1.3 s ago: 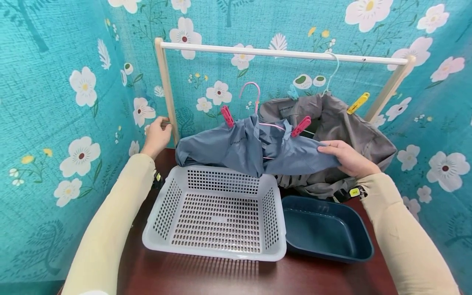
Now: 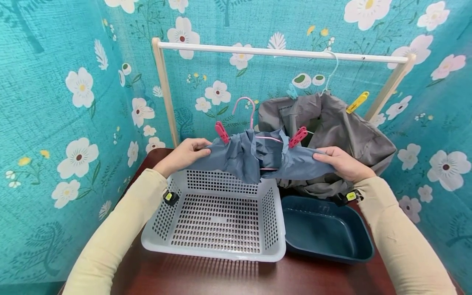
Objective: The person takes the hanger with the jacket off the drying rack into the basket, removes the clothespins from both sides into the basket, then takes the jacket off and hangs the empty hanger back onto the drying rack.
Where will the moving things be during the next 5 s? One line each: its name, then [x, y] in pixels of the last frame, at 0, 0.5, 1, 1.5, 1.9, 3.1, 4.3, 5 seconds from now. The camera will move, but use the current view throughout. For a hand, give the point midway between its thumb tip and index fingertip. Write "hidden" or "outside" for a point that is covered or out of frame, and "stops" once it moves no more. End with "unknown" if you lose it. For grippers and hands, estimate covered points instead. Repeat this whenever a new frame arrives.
pink hanger: [252, 131] [252, 133] [252, 133] [251, 132] [252, 132] [243, 124] stops
red clothespin: [298, 137] [296, 139] [295, 139] [294, 139] [295, 138] [310, 155] [301, 190] [295, 201]
right hand: [315, 158] [310, 154] [303, 132] [301, 133] [301, 132] [315, 150] [305, 183] [299, 194]

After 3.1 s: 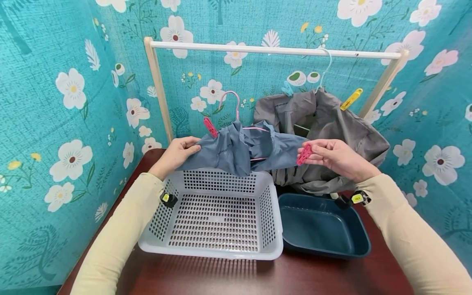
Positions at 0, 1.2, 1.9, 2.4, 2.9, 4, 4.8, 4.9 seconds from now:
red clothespin: [305, 153] [297, 188] [292, 198] [291, 202] [290, 208] [289, 217] [284, 217] [284, 217]
right hand: [310, 148] [301, 181] [295, 192] [294, 196] [292, 202] [292, 211] [294, 210] [295, 208]

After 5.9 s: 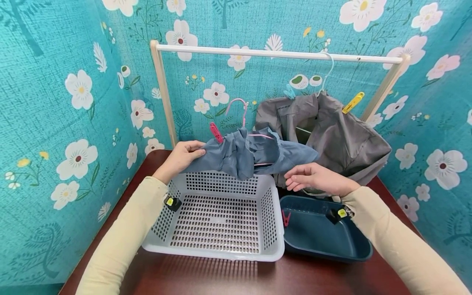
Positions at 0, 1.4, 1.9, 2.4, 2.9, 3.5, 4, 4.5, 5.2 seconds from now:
blue jacket: [246, 155] [245, 159] [246, 161] stops
pink hanger: [244, 129] [250, 132] [252, 127] [256, 122] [258, 117] [262, 118] [264, 122] [263, 119] [253, 124]
red clothespin: [217, 133] [222, 137] [224, 137] [226, 137] [227, 138] [230, 140] [232, 141] [232, 138] [243, 146]
left hand: [211, 148] [216, 152] [217, 152] [219, 152] [220, 153] [221, 153] [222, 153] [221, 154] [218, 152]
right hand: [292, 178] [261, 147] [254, 138] [241, 134] [238, 129] [233, 132] [232, 135] [234, 131] [247, 136]

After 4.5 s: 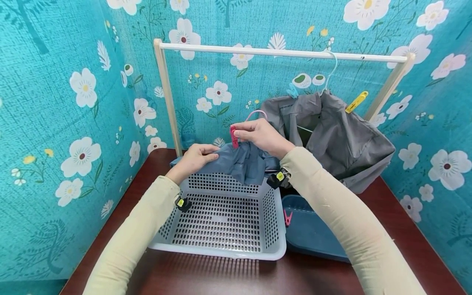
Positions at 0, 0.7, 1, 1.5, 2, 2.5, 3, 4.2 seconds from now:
blue jacket: [252, 163] [250, 163] [248, 158] [248, 154] [247, 153] stops
pink hanger: [265, 118] [255, 123] [251, 129] [246, 128] [244, 126] stops
red clothespin: [235, 137] [246, 145] [257, 150] [272, 160] [285, 172] [297, 182] [305, 194] [301, 214]
left hand: [224, 153] [220, 151] [217, 149] [214, 147] [212, 147] stops
right hand: [237, 129] [250, 135] [260, 140] [275, 152] [287, 164] [300, 174] [307, 188] [304, 209]

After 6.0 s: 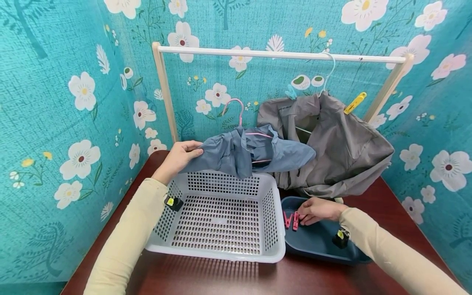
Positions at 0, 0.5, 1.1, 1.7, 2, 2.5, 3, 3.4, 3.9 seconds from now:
pink hanger: [240, 127] [240, 127] [241, 127] [243, 129] [242, 127] [239, 127] [233, 125] [225, 129] [220, 132]
left hand: [209, 148] [208, 147] [207, 148] [208, 147] [207, 147] [203, 146] [199, 142] [219, 139] [213, 139]
right hand: [302, 214] [306, 198] [307, 155] [288, 143] [285, 138] [288, 139] [295, 144] [288, 148] [297, 148]

